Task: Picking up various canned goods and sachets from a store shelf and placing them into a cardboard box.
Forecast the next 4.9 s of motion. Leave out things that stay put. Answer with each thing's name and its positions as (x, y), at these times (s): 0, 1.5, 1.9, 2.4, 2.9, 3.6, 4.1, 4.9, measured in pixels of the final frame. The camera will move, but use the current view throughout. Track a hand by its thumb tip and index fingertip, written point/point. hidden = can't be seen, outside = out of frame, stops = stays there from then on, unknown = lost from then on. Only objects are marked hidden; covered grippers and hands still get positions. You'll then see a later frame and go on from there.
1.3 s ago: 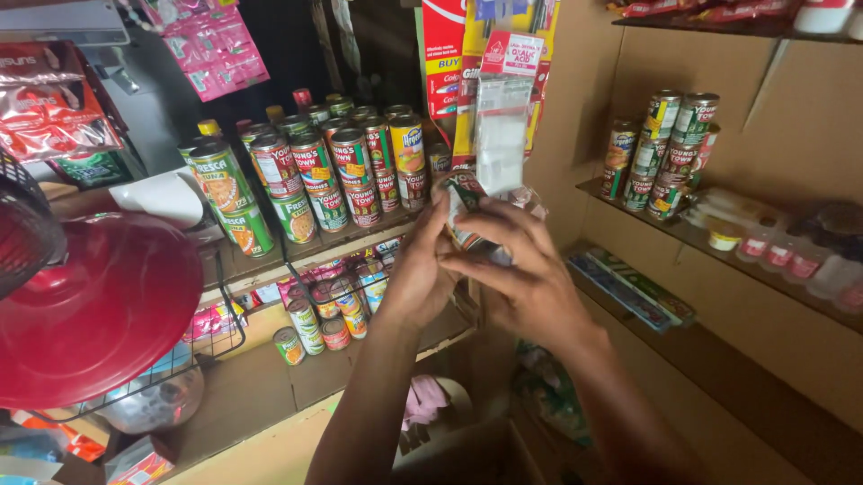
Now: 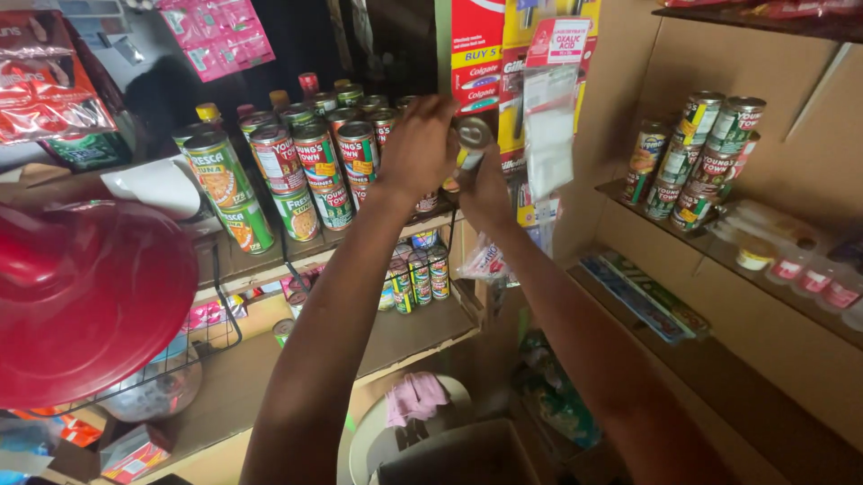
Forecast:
green and red sardine can: (469, 145) (453, 133) (453, 136) (454, 134) (453, 135) (453, 138) hidden hidden
left hand: (453, 134)/(453, 103) (434, 145)/(439, 79) (435, 142)/(439, 84) (434, 147)/(433, 86) (434, 146)/(440, 93) (436, 154)/(438, 103) (435, 268)/(426, 235) (421, 478)/outside
right hand: (459, 171)/(475, 132) (440, 147)/(468, 116) (441, 151)/(467, 117) (436, 149)/(471, 108) (440, 146)/(471, 114) (441, 154)/(463, 122) (460, 291)/(469, 256) outside/(439, 469)

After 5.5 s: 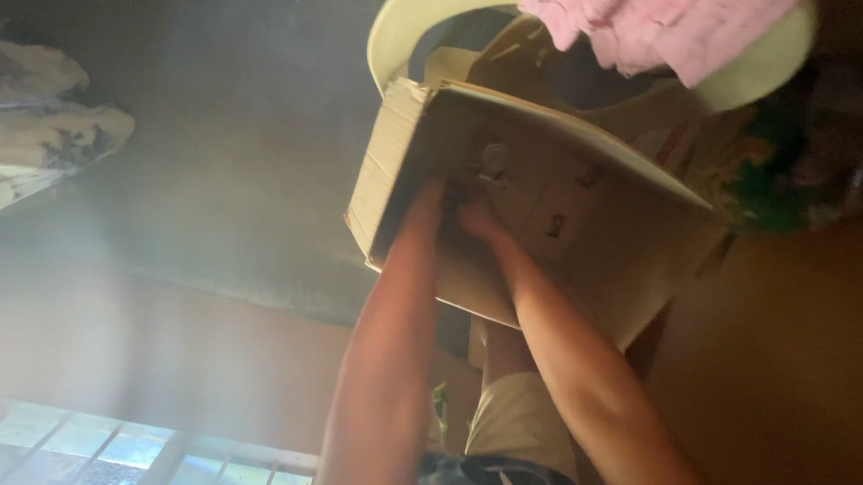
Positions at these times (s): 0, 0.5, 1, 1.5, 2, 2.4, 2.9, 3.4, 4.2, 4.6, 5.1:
yellow Argentina can: (456, 195) (473, 333) hidden hidden hidden hidden hidden hidden hidden hidden hidden
left hand: (465, 194)/(451, 170) (480, 385)/(464, 293) unknown
right hand: (459, 200)/(453, 176) (528, 315)/(505, 275) unknown

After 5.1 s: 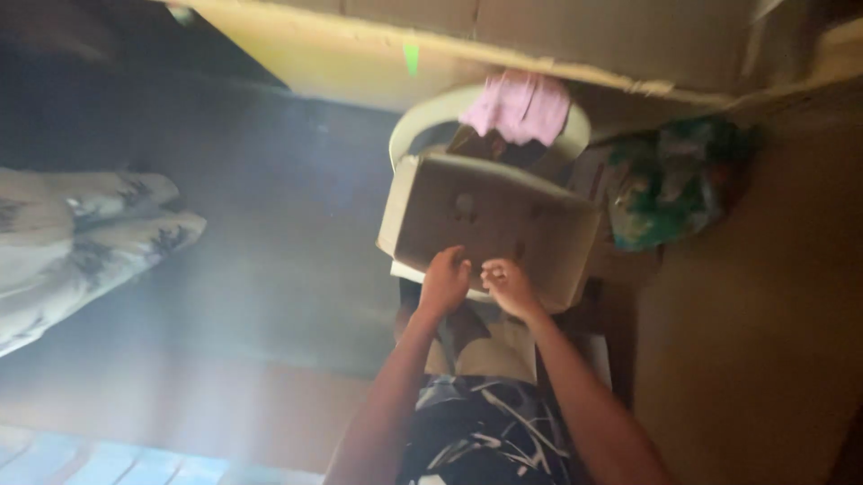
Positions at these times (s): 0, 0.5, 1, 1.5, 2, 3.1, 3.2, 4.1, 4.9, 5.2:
yellow Argentina can: (464, 206) (464, 206) (490, 202) (491, 230) hidden hidden hidden hidden hidden hidden
left hand: (467, 258)/(459, 242) (475, 189)/(482, 191) (472, 192)/(470, 194) (505, 267)/(500, 213) unknown
right hand: (484, 272)/(483, 267) (502, 184)/(508, 186) (502, 191)/(483, 195) (549, 271)/(497, 268) unknown

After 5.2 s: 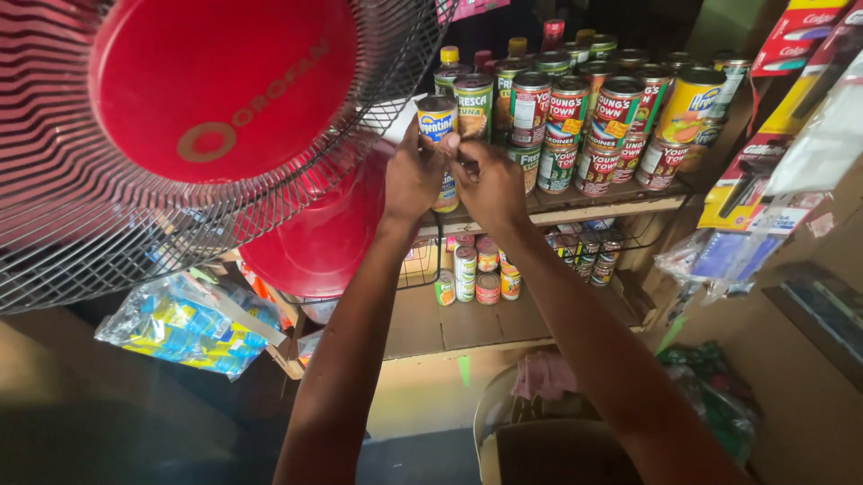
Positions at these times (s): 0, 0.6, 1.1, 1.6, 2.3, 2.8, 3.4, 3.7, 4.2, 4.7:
left hand: (456, 136)/(433, 116) (450, 165)/(421, 149) (561, 317)/(554, 316) outside outside unknown
right hand: (451, 162)/(459, 145) (462, 176)/(472, 161) (566, 321)/(560, 311) outside outside unknown

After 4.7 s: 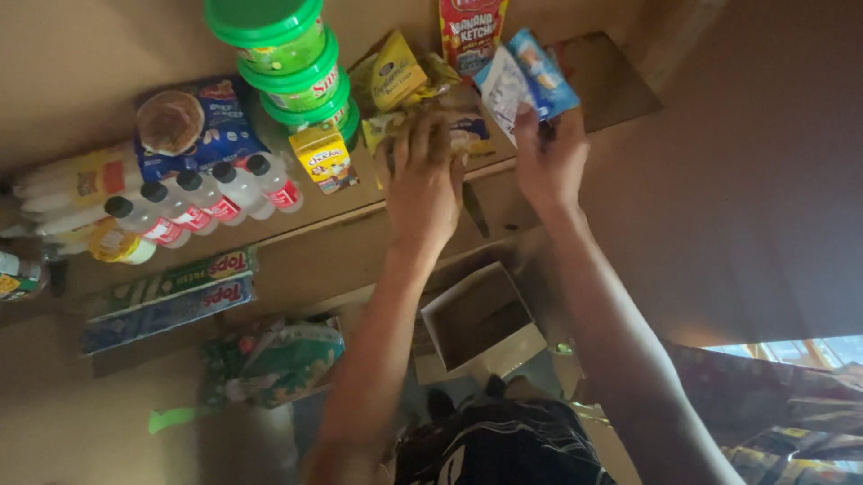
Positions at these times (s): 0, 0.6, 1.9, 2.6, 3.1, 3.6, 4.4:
bunch of blue and yellow sachets: (526, 85) (476, 200) outside outside stops
red banana ketchup pouch: (473, 30) (473, 30) (473, 30) (473, 30) (473, 30) (473, 30) outside
left hand: (462, 157)/(443, 118) (517, 216)/(451, 153) outside outside outside (499, 295)/(479, 257) (511, 27)/(495, 10)
right hand: (526, 110)/(541, 98) (498, 246)/(494, 182) outside outside outside (625, 232)/(607, 182) (537, 89)/(560, 47)

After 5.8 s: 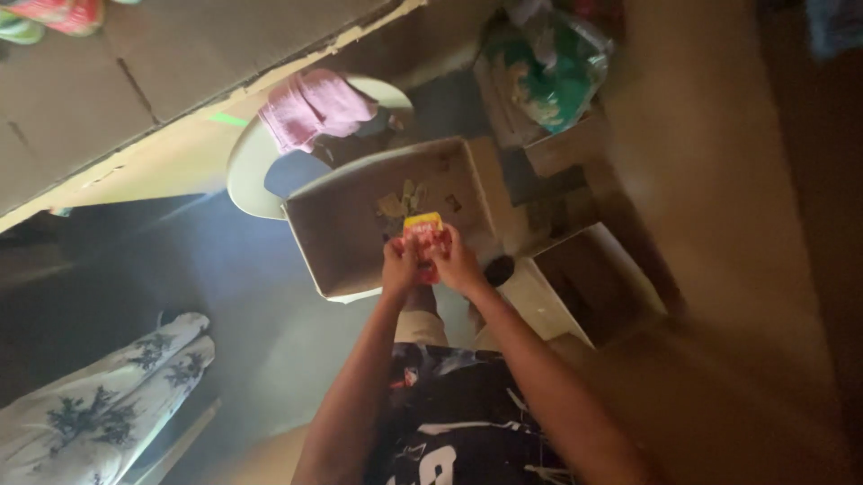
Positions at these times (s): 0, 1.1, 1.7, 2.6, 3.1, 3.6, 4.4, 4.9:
bunch of yellow seasoning mix packets: hidden hidden hidden hidden hidden hidden outside (396, 283)
left hand: (411, 237)/(405, 242) (526, 257)/(527, 244) unknown
right hand: (430, 245)/(444, 222) (652, 320)/(645, 289) unknown

